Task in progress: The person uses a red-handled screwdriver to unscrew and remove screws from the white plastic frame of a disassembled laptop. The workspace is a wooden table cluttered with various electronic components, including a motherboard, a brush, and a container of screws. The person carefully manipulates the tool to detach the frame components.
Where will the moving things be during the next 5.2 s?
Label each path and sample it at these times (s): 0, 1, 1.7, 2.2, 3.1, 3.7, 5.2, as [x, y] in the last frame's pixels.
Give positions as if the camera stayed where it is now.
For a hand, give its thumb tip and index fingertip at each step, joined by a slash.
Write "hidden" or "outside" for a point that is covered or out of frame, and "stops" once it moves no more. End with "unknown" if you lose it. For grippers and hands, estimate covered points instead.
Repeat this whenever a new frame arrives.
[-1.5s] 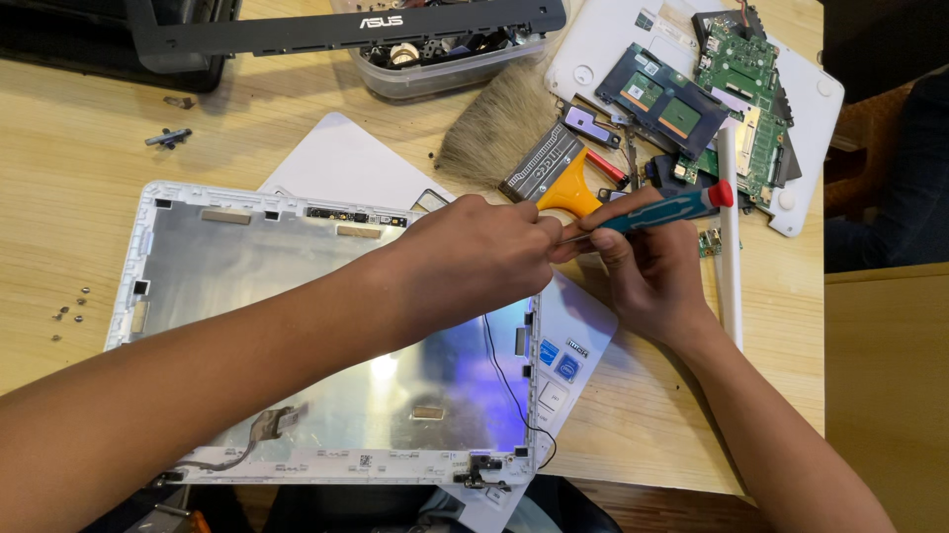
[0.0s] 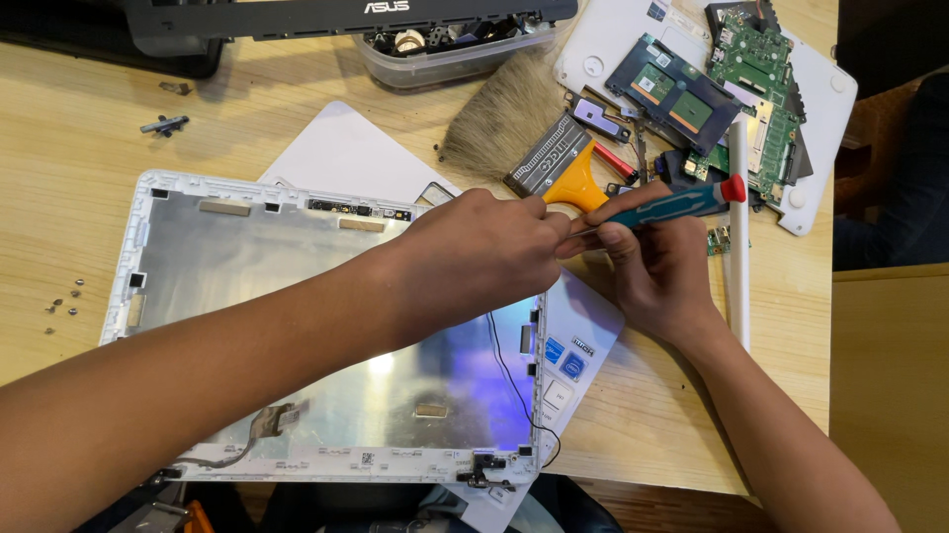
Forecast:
teal screwdriver with red cap: [663, 209] [655, 225] [659, 217] [681, 201] [666, 221] [665, 215] [653, 263]
teal screwdriver with red cap: hidden [401, 247] [378, 243] hidden hidden hidden hidden
thin black antenna wire: [513, 382] [515, 371] [512, 358] [508, 352] [503, 343] stops
left hand: [503, 244]/[526, 250] [508, 250]/[528, 251] [557, 233]/[546, 229] [519, 220]/[531, 234] [528, 224]/[522, 245] [526, 224]/[525, 244] [524, 233]/[520, 231]
right hand: [606, 219]/[595, 214] [598, 226]/[591, 217] [604, 224]/[590, 220] [637, 212]/[620, 210] [614, 232]/[600, 222] [614, 231]/[603, 225] [593, 254]/[576, 243]

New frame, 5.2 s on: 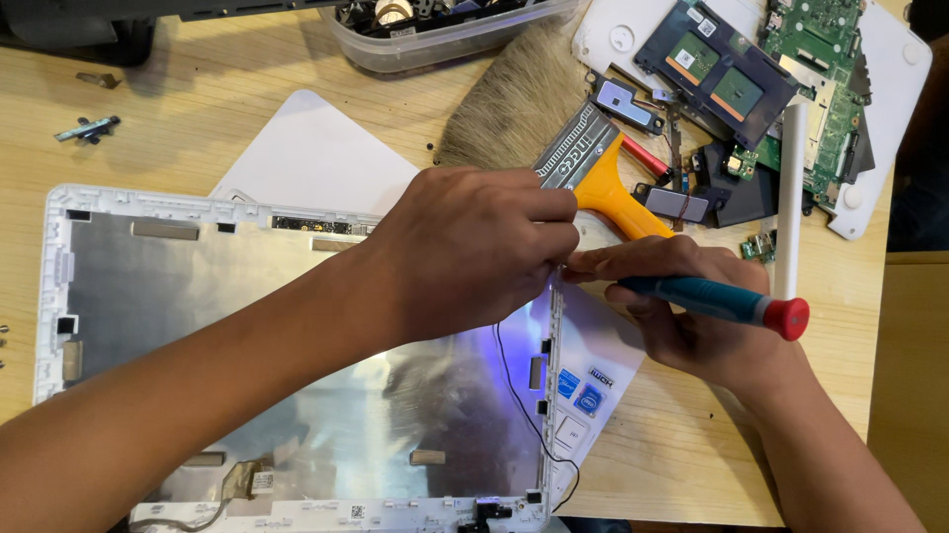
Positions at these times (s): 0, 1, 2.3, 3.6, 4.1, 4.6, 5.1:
teal screwdriver with red cap: [694, 295] [686, 303] [685, 275] [688, 258] [707, 229] [726, 241] [703, 245]
left hand: [537, 254]/[534, 254] [551, 257]/[544, 255] [536, 258]/[543, 255] [527, 246]/[534, 241] [530, 242]/[537, 240] [534, 239]/[549, 233] [533, 235]/[552, 233]
right hand: [620, 279]/[599, 265] [607, 297]/[602, 282] [618, 276]/[599, 259] [614, 254]/[608, 240] [635, 238]/[617, 236] [659, 246]/[645, 230] [634, 250]/[626, 236]

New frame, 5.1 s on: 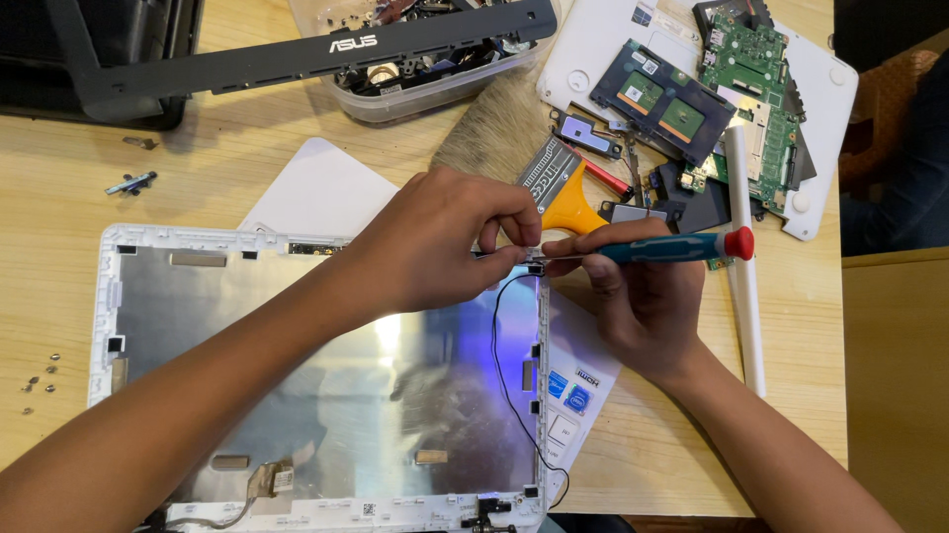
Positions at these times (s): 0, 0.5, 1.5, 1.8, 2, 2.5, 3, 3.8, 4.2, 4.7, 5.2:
teal screwdriver with red cap: [652, 250] [640, 247] [638, 259] [622, 278] [600, 280] [646, 243] [653, 243] [638, 242] [658, 236] [715, 217] [656, 226]
thin black antenna wire: [503, 379] [503, 379] [502, 379] [502, 379] [499, 374] [502, 377] [505, 379] [506, 375] [508, 379] [513, 399] [517, 408]
left hand: [511, 252]/[527, 249] [508, 253]/[525, 251] [503, 254]/[519, 253] [507, 258]/[519, 252] [504, 258]/[521, 254] [506, 247]/[526, 247] [521, 245]/[528, 243] [521, 243]/[528, 244] [533, 228]/[541, 231] [514, 282]/[516, 278] [505, 311]/[522, 277]
right hand: [595, 258]/[589, 247] [586, 255]/[574, 248] [589, 264]/[579, 256] [567, 269]/[546, 269] [556, 270]/[535, 270] [591, 259]/[578, 246] [597, 256]/[586, 241] [583, 258]/[570, 248] [606, 252]/[586, 239] [663, 226]/[632, 217] [610, 249]/[590, 247]

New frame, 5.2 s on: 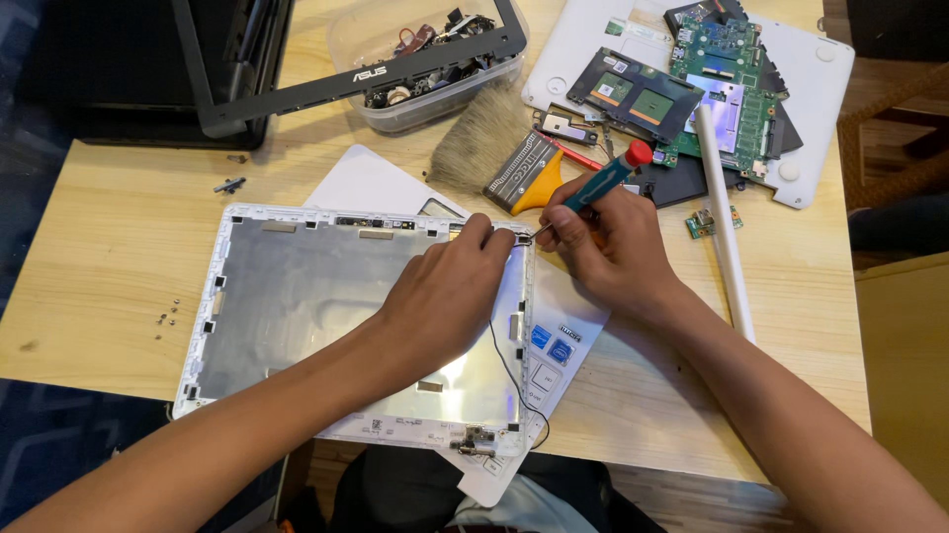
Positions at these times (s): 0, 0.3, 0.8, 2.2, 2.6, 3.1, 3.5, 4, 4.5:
teal screwdriver with red cap: [598, 187] [594, 183] [586, 196] [581, 209] [585, 208] [587, 207] [585, 204] stops
teal screwdriver with red cap: hidden hidden hidden hidden [456, 275] [446, 262] [448, 263] [448, 264] [450, 256]
thin black antenna wire: [500, 354] [501, 354] [502, 344] [519, 337] [517, 335] [515, 333] [517, 333] [518, 336] [511, 337]
left hand: [486, 270]/[503, 244] [512, 265]/[509, 246] [513, 260]/[515, 250] [453, 286]/[488, 223] [444, 288]/[445, 274] [467, 255]/[482, 251] [473, 262]/[483, 260] [479, 264]/[484, 271] [486, 256]/[487, 268]
right hand: [558, 207]/[548, 210] [560, 206]/[549, 211] [554, 214]/[544, 220] [541, 231]/[533, 232] [543, 229]/[534, 231] [544, 232]/[537, 234] [541, 232]/[535, 233] [543, 231]/[536, 235] [532, 228]/[531, 233]

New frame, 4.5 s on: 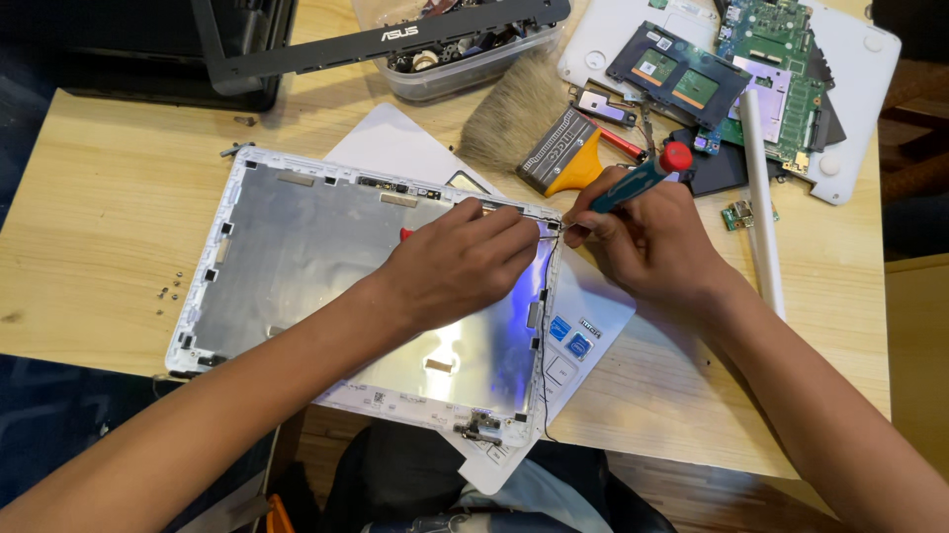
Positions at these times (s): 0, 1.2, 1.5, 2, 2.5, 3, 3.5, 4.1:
teal screwdriver with red cap: [629, 185] [621, 198] [617, 210] [615, 210] [613, 216] stops
teal screwdriver with red cap: [479, 237] [462, 227] [463, 226] [456, 231] [456, 232] [452, 243] [508, 264] [520, 278]
white laptop lid with foil lining: [371, 292] [352, 291] stops
thin black antenna wire: [543, 326] [526, 323] stops
left hand: [517, 239]/[518, 251] [497, 236]/[502, 245] [502, 234]/[502, 247] [491, 241]/[497, 247] [504, 245]/[502, 251] [492, 250]/[500, 256] [527, 291]/[514, 264] [529, 304]/[521, 273]
right hand: [576, 211]/[571, 217] [569, 218]/[561, 222] [564, 229]/[560, 230] [564, 225]/[556, 228] [560, 227]/[555, 230] [561, 232]/[552, 233] stops

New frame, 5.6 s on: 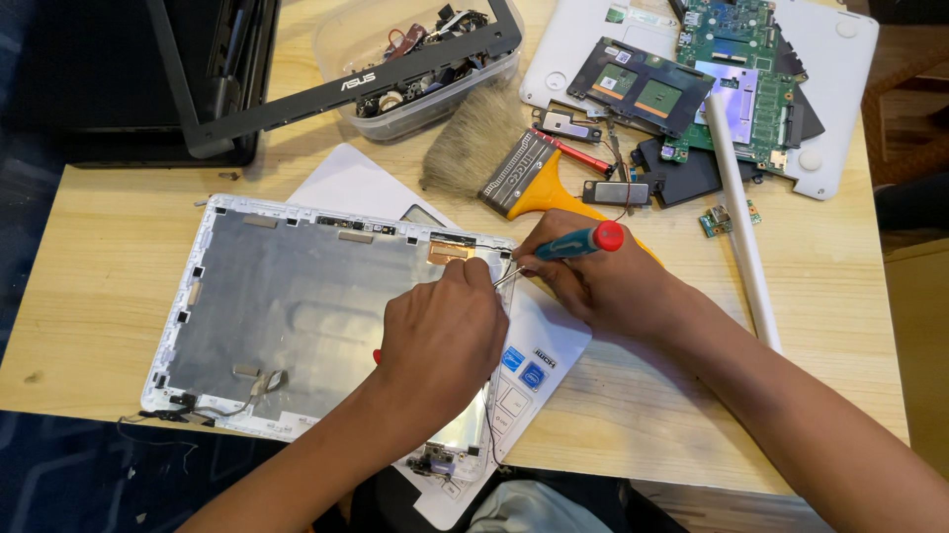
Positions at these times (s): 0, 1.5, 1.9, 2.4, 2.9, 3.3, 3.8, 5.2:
teal screwdriver with red cap: [566, 246] [569, 246] [568, 246] [567, 246] [567, 244] [567, 244] [565, 245] [575, 228]
teal screwdriver with red cap: [445, 315] [485, 344] [485, 358] [437, 407] [482, 376] [492, 352] [450, 374] [447, 333]
thin black antenna wire: [492, 363] [498, 342] [499, 342] [496, 343] [493, 342] [498, 342] [513, 320] [513, 350]
left hand: [481, 305]/[473, 296] [490, 373]/[476, 368] [500, 367]/[485, 359] [508, 392]/[473, 382] [493, 385]/[478, 385] [494, 375]/[497, 307] [496, 369]/[508, 295] [511, 320]/[509, 288]

